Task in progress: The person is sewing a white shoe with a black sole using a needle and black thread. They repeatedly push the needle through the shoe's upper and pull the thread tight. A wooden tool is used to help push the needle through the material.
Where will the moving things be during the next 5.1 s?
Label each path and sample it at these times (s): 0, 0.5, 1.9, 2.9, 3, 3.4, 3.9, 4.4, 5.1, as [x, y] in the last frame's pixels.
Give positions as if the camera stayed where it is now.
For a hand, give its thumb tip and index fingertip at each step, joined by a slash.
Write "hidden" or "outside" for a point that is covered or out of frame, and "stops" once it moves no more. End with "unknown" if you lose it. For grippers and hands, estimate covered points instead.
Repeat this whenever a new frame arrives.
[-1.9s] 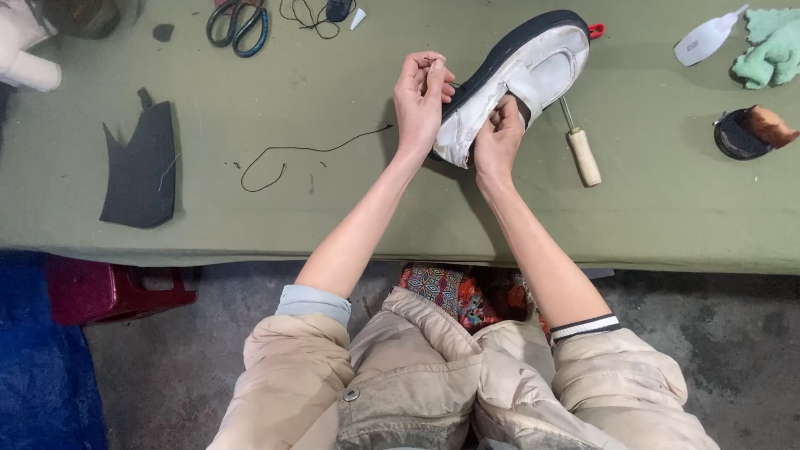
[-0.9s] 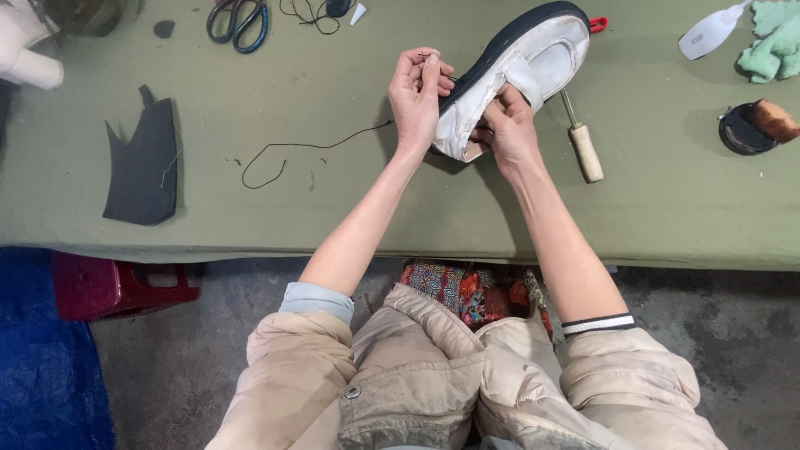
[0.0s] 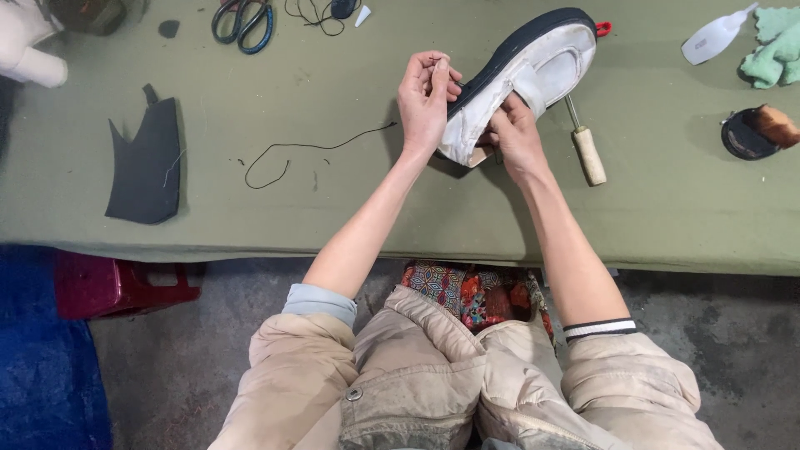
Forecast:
left hand: [443, 60]/[448, 63] [444, 58]/[448, 59] [454, 67]/[456, 68] [450, 70]/[453, 70] [451, 70]/[453, 70] [451, 73]/[455, 74] [450, 73]/[454, 73] [447, 60]/[453, 62] [462, 59]/[464, 60]
right hand: [484, 112]/[478, 100] [486, 106]/[492, 114] [498, 101]/[505, 108] [499, 123]/[496, 122] [497, 123]/[493, 120] [487, 114]/[505, 115] [490, 121]/[495, 126] [479, 113]/[480, 117] [481, 114]/[478, 103]

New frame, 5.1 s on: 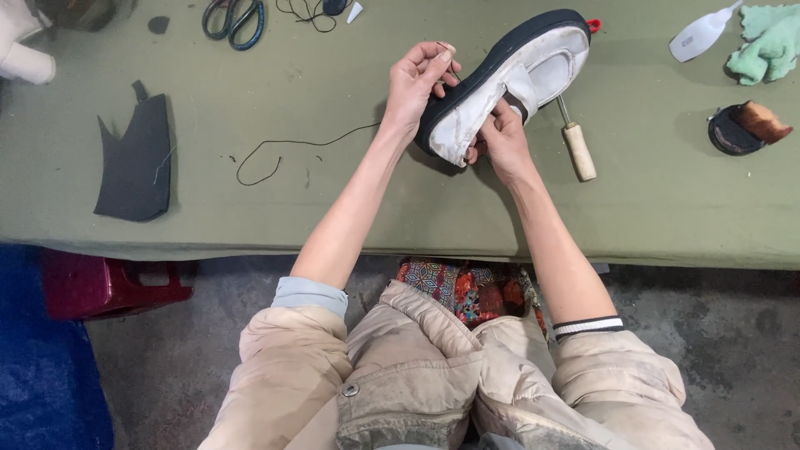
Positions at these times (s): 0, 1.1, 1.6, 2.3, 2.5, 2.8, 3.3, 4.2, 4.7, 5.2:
white shoe with black sole: [505, 84] [504, 78] [507, 82] [502, 80] [500, 80] [495, 77] [492, 70] [483, 70] stops
black sewing thread: [452, 69] [445, 62] [440, 64] [436, 66] [439, 67] [436, 67] [430, 65] [451, 70] stops
left hand: [450, 54]/[452, 55] [432, 40]/[433, 45] [418, 37]/[420, 45] [404, 42]/[406, 46] [405, 41]/[405, 44] [408, 48]/[411, 46] [397, 60]/[397, 56] [387, 49]/[395, 21] [435, 77]/[439, 83] [431, 80]/[449, 71]
right hand: [470, 109]/[467, 99] [469, 100]/[465, 101] [472, 102]/[470, 105] [468, 95]/[464, 93] [467, 96]/[463, 94] [468, 92]/[463, 90] [467, 94]/[459, 84] [466, 83]/[455, 75] stops

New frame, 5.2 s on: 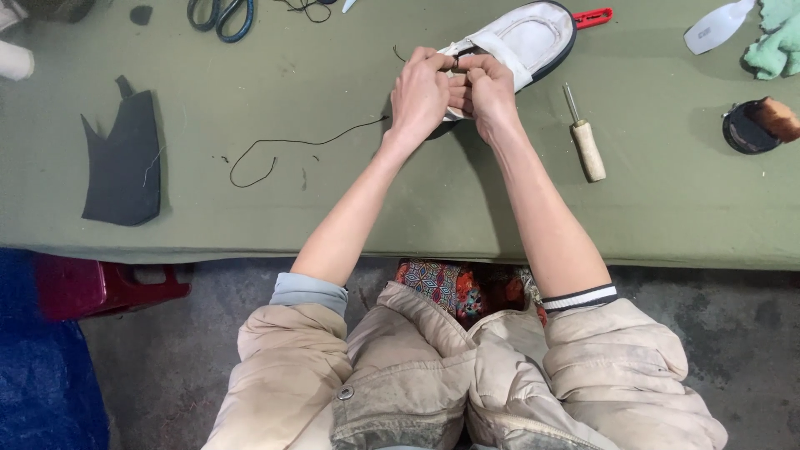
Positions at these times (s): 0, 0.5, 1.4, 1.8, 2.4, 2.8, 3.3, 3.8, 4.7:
left hand: [432, 77]/[452, 66] [446, 71]/[450, 65] [442, 61]/[444, 67] [435, 67]/[444, 64] [441, 78]/[447, 66] [436, 84]/[450, 63] [449, 71]/[452, 61] [441, 70]/[449, 62] [436, 73]/[443, 69]
right hand: [475, 77]/[458, 65] [475, 85]/[453, 66] [495, 120]/[500, 108] [470, 57]/[458, 44] [477, 51]/[473, 59] [479, 54]/[474, 62] [473, 59]/[471, 60] [453, 63]/[456, 67] [462, 62]/[460, 61]

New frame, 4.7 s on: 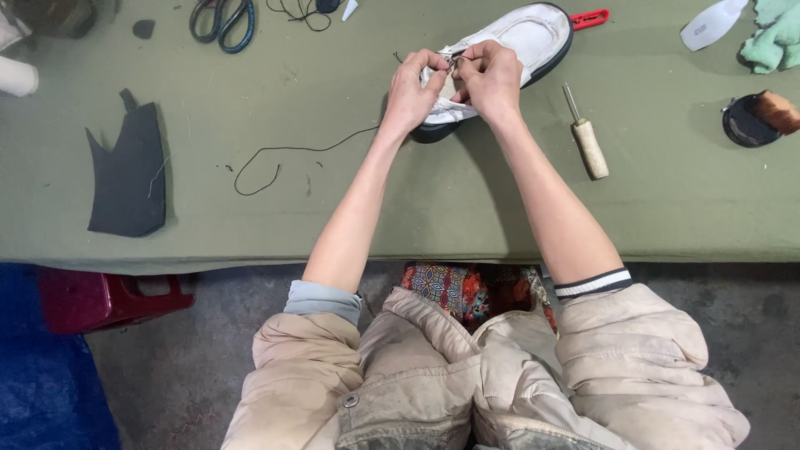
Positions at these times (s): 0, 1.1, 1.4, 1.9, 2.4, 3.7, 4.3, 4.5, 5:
right hand: [464, 63]/[462, 62] [470, 57]/[467, 61] [478, 58]/[468, 71] [478, 43]/[478, 49] [478, 70]/[476, 40] [450, 61]/[449, 61] [454, 61]/[452, 65] stops

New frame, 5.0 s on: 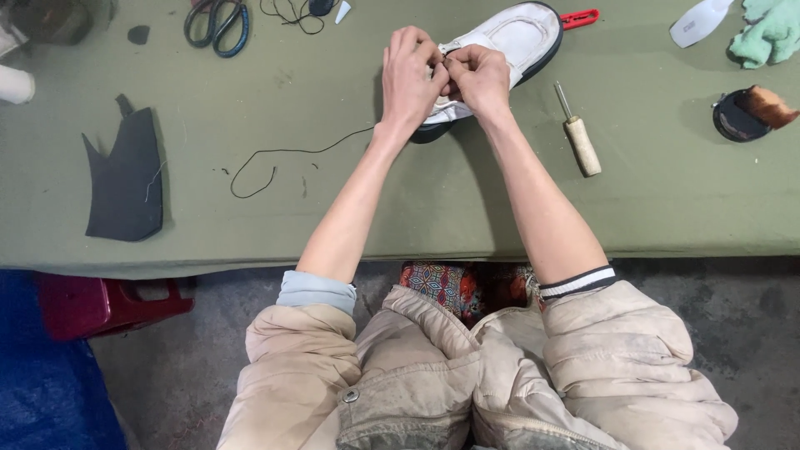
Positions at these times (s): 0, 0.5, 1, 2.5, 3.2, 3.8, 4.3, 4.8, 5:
black sewing thread: [444, 61] [443, 62] [442, 63] [444, 62] [437, 51] [452, 73] [503, 117] [439, 57] [430, 50]
left hand: [438, 69]/[435, 68] [432, 66]/[434, 67] [432, 65]/[433, 66] [431, 59]/[425, 59] [430, 59]/[430, 44] [390, 65]/[414, 46] [440, 64]/[438, 81] [416, 42]/[423, 53] [405, 38]/[411, 47]
right hand: [448, 62]/[446, 66] [449, 60]/[447, 64] [450, 61]/[448, 61] [451, 59]/[451, 59] [470, 62]/[454, 56] [456, 83]/[454, 90] [467, 108]/[463, 112] [469, 102]/[466, 97] [473, 99]/[472, 86]

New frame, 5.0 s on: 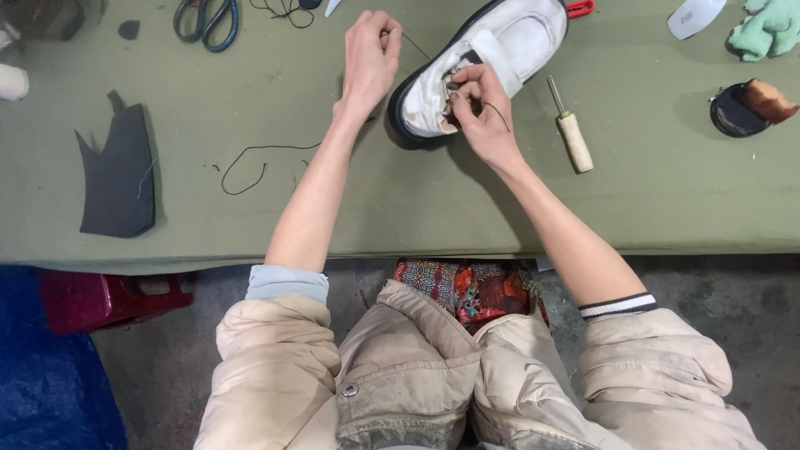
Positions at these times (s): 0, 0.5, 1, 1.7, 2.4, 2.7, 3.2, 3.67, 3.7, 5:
white shoe with black sole: [480, 63] [478, 60] [479, 60] [488, 75] [494, 83] [498, 86] [498, 88] [497, 94] [497, 95] [489, 103]
black sewing thread: [415, 45] [410, 36] [405, 38] [415, 54] [433, 63] [443, 80] [446, 94] [441, 106] [441, 107] [467, 177]
left hand: [390, 32]/[396, 42] [383, 20]/[391, 26] [374, 22]/[381, 24] [376, 33]/[377, 47] [419, 36]/[417, 41] [441, 59]/[439, 67] [439, 85]/[437, 96] [440, 102]/[435, 112] [440, 104]/[435, 114] [407, 102]/[403, 98]
right hand: [458, 95]/[457, 82] [459, 105]/[454, 84] [456, 101]/[455, 90] [466, 127]/[468, 123] [468, 133]/[466, 129] [468, 139]/[475, 138] [461, 139]/[466, 133] [473, 142]/[462, 134] [476, 143]/[464, 137] [461, 117]/[453, 99]

